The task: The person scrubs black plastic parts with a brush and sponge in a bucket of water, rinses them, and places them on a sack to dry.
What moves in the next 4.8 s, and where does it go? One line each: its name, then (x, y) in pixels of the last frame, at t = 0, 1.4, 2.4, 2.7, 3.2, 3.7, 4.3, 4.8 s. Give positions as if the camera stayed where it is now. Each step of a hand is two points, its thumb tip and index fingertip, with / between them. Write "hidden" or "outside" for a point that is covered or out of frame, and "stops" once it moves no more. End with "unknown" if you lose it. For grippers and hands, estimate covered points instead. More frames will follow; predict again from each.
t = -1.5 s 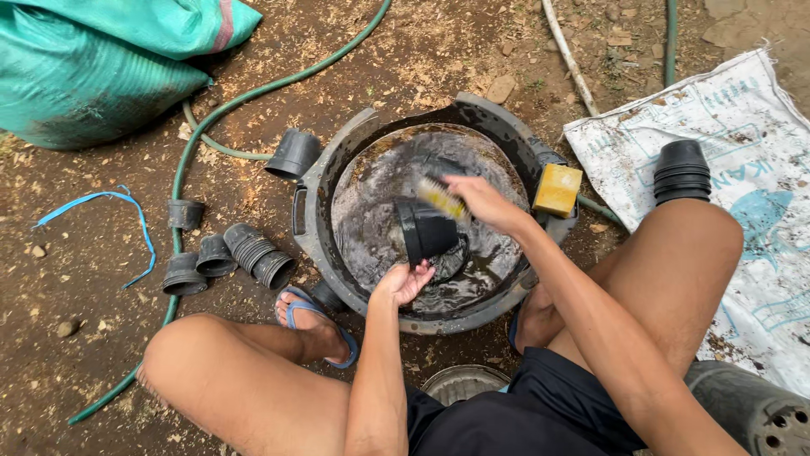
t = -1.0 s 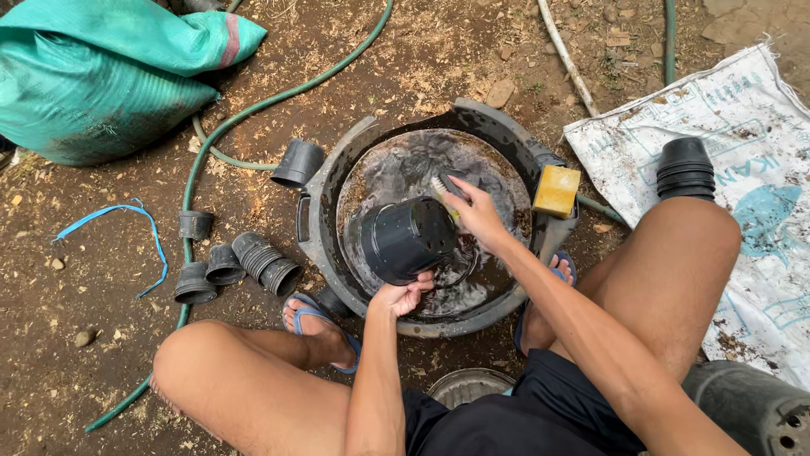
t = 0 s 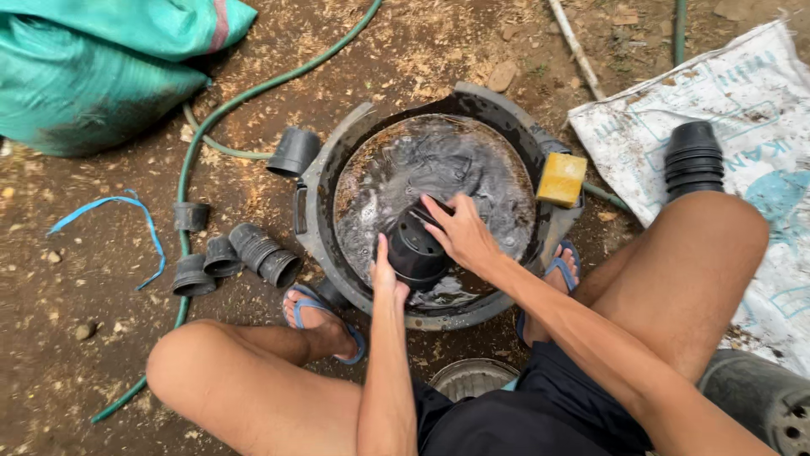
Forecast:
scrub brush with yellow and white bristles: (434, 212) (428, 230) (422, 252) (426, 242) (437, 231) (437, 219) (439, 215) (436, 212)
black plastic plant pot: (419, 248) (414, 261) (405, 261) (406, 252) (407, 254) (409, 249) (414, 254) (432, 263)
left hand: (377, 238)/(392, 239) (383, 247)/(387, 261) (365, 257)/(385, 251) (364, 255)/(386, 251) (364, 257)/(383, 255) (368, 251)/(388, 247) (375, 257)/(396, 244) (395, 247)/(411, 249)
right hand: (421, 237)/(414, 208) (423, 250)/(413, 221) (419, 263)/(407, 236) (422, 263)/(408, 235) (430, 259)/(418, 233) (438, 243)/(428, 214) (433, 242)/(424, 214) (430, 230)/(424, 202)

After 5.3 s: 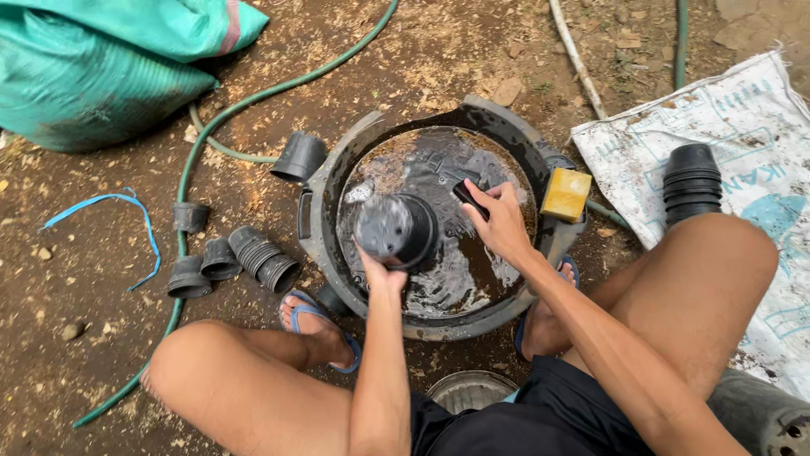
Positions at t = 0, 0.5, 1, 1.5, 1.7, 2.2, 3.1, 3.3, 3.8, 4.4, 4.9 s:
scrub brush with yellow and white bristles: (470, 198) (469, 221) (474, 221) (476, 221) (474, 225) (472, 221) (517, 232) (555, 232) (550, 223) (562, 235) (562, 235)
black plastic plant pot: (397, 232) (416, 212) (420, 225) (419, 243) (427, 241) (417, 249) (426, 229) (413, 221) (423, 231) (419, 244) (418, 243)
left hand: (352, 241)/(374, 232) (419, 232)/(406, 233) (435, 255)/(441, 246) (404, 229)/(388, 236) (412, 232)/(398, 232) (386, 226)/(393, 236) (428, 224)/(411, 226) (440, 243)/(431, 239) (414, 225)/(410, 239) (410, 239)/(391, 240) (379, 226)/(383, 244)
right hand: (466, 208)/(468, 181) (467, 230)/(465, 207) (478, 236)/(482, 212) (475, 226)/(482, 208) (473, 230)/(481, 211) (481, 210)/(468, 219) (518, 246)/(528, 219) (554, 245)/(569, 220) (534, 234)/(552, 216) (455, 231)/(453, 232) (455, 222)/(456, 213)

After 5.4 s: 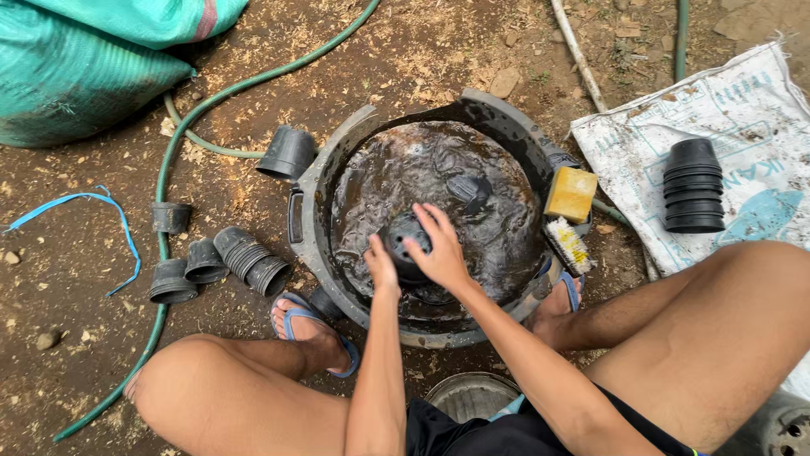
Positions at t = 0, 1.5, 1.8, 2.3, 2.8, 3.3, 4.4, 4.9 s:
black plastic plant pot: (409, 248) (418, 223) (408, 238) (424, 232) (407, 231) (415, 240) (414, 239) (440, 247)
left hand: (372, 234)/(378, 242) (438, 235)/(433, 224) (439, 237)/(426, 218) (460, 267)/(443, 264) (440, 238)/(434, 231) (372, 236)/(366, 245) (400, 232)/(398, 225) (429, 230)/(414, 220)
right hand: (409, 237)/(417, 202) (448, 228)/(447, 219) (445, 241)/(449, 229) (460, 219)/(462, 229) (464, 217)/(460, 220) (429, 216)/(445, 199) (433, 247)/(457, 233) (453, 237)/(457, 237)

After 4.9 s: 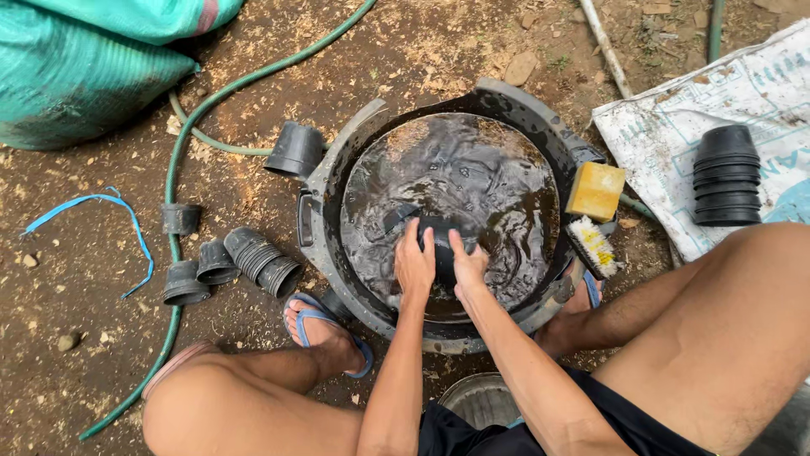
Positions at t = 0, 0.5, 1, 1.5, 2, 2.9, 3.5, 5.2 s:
black plastic plant pot: (439, 246) (434, 245) (428, 259) (420, 249) (438, 249) (392, 257) (386, 238) (570, 134)
black plastic plant pot: hidden (489, 245) (489, 245) (489, 245) (489, 245) hidden hidden (461, 267)
left hand: (427, 230)/(412, 219) (438, 233)/(430, 219) (401, 232)/(420, 241) (426, 245)/(393, 233) (391, 227)/(386, 214) (331, 237)/(358, 227) (338, 234)/(365, 237) (421, 258)/(411, 240)
right hand: (452, 235)/(457, 234) (447, 232)/(444, 245) (472, 229)/(457, 246) (452, 234)/(462, 240) (475, 216)/(447, 218) (452, 230)/(455, 210) (453, 258)/(448, 210) (526, 171)/(578, 72)

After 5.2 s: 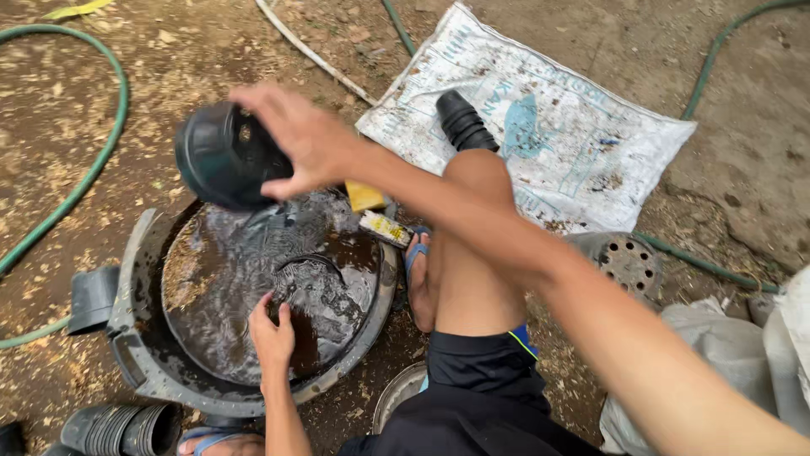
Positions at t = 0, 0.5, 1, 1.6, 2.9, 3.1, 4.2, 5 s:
scrub brush with yellow and white bristles: (385, 229) (385, 229) (385, 229) (385, 229) (385, 229) (385, 229) (385, 238) (304, 315)
black plastic plant pot: (233, 155) (583, 85) (553, 114) (538, 143) stops
black plastic plant pot: (310, 291) (302, 289) (311, 293) (313, 302) (329, 282) (332, 275) (325, 292) (310, 330)
left hand: (281, 305)/(265, 295) (310, 310)/(287, 297) (321, 318)/(294, 304) (316, 321)/(287, 310) (336, 279)/(330, 279) (306, 297)/(307, 296) (299, 302)/(290, 292) (256, 327)/(275, 333)
right hand: (277, 190)/(240, 101) (579, 115)/(626, 43) (544, 134)/(582, 89) (546, 122)/(558, 101) (382, 197)/(394, 181) (383, 191)/(396, 176) (399, 251)/(400, 231) (316, 326)/(290, 306)

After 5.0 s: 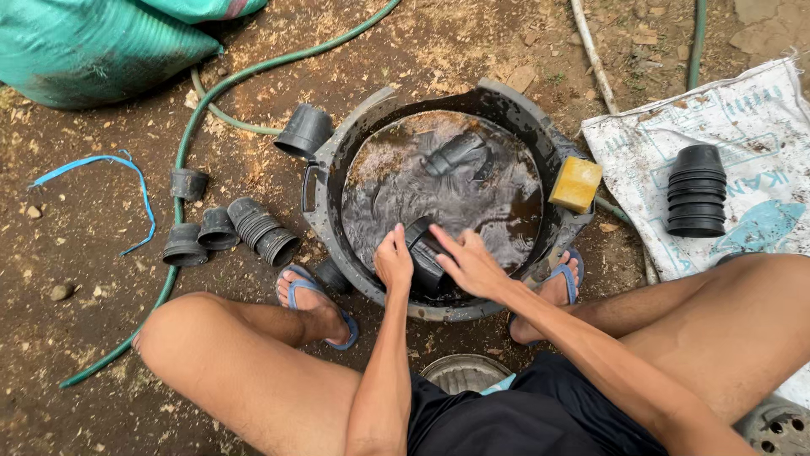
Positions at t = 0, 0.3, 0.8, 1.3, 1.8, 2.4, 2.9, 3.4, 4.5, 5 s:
scrub brush with yellow and white bristles: (443, 243) (450, 237) (436, 224) (429, 238) (452, 230) (460, 221) (456, 202) (433, 204) (420, 194) (454, 168)
black plastic plant pot: (428, 258) (433, 263) (430, 263) (427, 266) (437, 266) (449, 255) (433, 211) (426, 202) (414, 202) (415, 198)
left hand: (399, 225)/(403, 240) (401, 226)/(404, 243) (391, 225)/(405, 237) (393, 227)/(401, 246) (397, 228)/(401, 257) (410, 224)/(429, 237) (405, 226)/(431, 212) (399, 223)/(427, 204) (391, 211)/(412, 193) (388, 208)/(411, 193)
right hand: (443, 259)/(435, 229) (441, 247)/(437, 218) (437, 240)/(432, 211) (430, 251)/(422, 222) (438, 245)/(436, 216) (447, 243)/(442, 212) (447, 228)/(446, 195) (432, 216)/(431, 182) (429, 209)/(418, 171) (455, 195)/(453, 154)

